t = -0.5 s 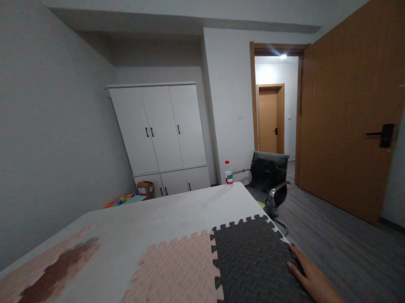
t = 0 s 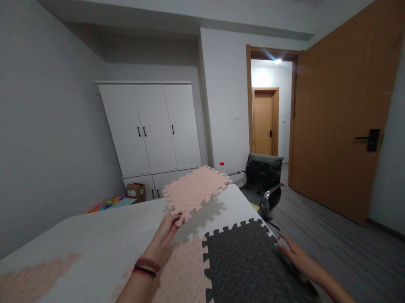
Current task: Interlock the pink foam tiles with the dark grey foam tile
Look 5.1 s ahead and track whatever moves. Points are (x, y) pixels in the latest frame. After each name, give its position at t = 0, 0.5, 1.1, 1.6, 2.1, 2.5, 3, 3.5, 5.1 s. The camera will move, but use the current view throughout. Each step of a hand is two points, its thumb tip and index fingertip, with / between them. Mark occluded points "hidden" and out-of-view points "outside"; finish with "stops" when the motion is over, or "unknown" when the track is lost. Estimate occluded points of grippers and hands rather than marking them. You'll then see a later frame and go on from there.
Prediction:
pink foam tile: (195, 189) (228, 208) (226, 207) (225, 205) (225, 204) (225, 206) stops
left hand: (182, 215)/(180, 214) (208, 223)/(207, 216) (215, 225)/(211, 217) (219, 222)/(215, 214) (222, 224)/(218, 214) (218, 232)/(219, 223) (220, 238)/(221, 228) (220, 240)/(221, 229) unknown
right hand: (279, 242)/(277, 232) (253, 211)/(253, 208) (249, 214)/(250, 208) (229, 212)/(230, 204) (224, 215)/(226, 207) (223, 216)/(226, 208) (223, 217)/(226, 208) (244, 218)/(246, 210) (245, 220)/(247, 213)

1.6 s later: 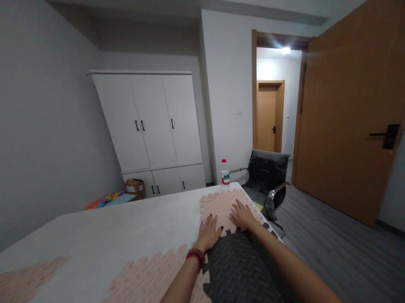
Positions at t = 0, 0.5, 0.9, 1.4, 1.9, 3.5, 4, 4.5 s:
pink foam tile: (23, 281) (23, 281) (23, 281) (23, 281) (23, 281) (23, 281) (107, 251) (169, 228)
left hand: (221, 227)/(217, 217) (225, 230)/(221, 218) (221, 240)/(221, 229) (223, 248)/(223, 236) (223, 252)/(224, 238) unknown
right hand: (233, 216)/(234, 207) (227, 220)/(230, 210) (226, 221)/(230, 210) (226, 221)/(229, 211) (251, 224)/(253, 214) (251, 226)/(253, 216) (252, 224)/(252, 216) (251, 222)/(251, 216)

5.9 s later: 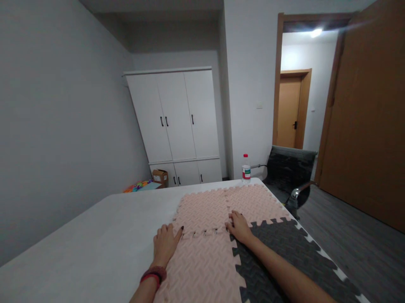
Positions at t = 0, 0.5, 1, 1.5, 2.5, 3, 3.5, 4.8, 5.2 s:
left hand: (180, 229)/(174, 229) (175, 230)/(171, 231) (183, 231)/(180, 222) (187, 234)/(184, 221) (180, 221)/(178, 215) (188, 220)/(181, 213) (215, 198)/(211, 193) (226, 201)/(227, 195) (226, 199)/(228, 196)
right hand: (228, 224)/(229, 217) (227, 225)/(227, 219) (225, 226)/(224, 214) (228, 225)/(224, 221) (275, 207)/(275, 201) (280, 214)/(281, 206) (281, 212)/(281, 204) (278, 214)/(279, 205) (278, 214)/(278, 205)

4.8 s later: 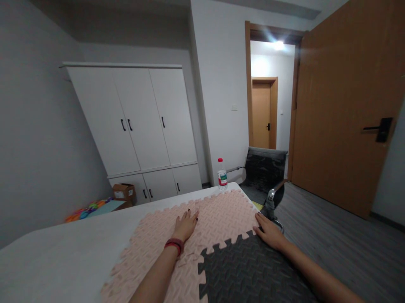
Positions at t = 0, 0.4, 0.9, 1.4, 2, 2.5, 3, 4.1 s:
left hand: (196, 220)/(198, 212) (196, 218)/(199, 213) (201, 212)/(199, 206) (204, 212)/(202, 207) (207, 228)/(204, 218) (210, 255)/(206, 238) (197, 284)/(185, 263) (198, 290)/(187, 267)

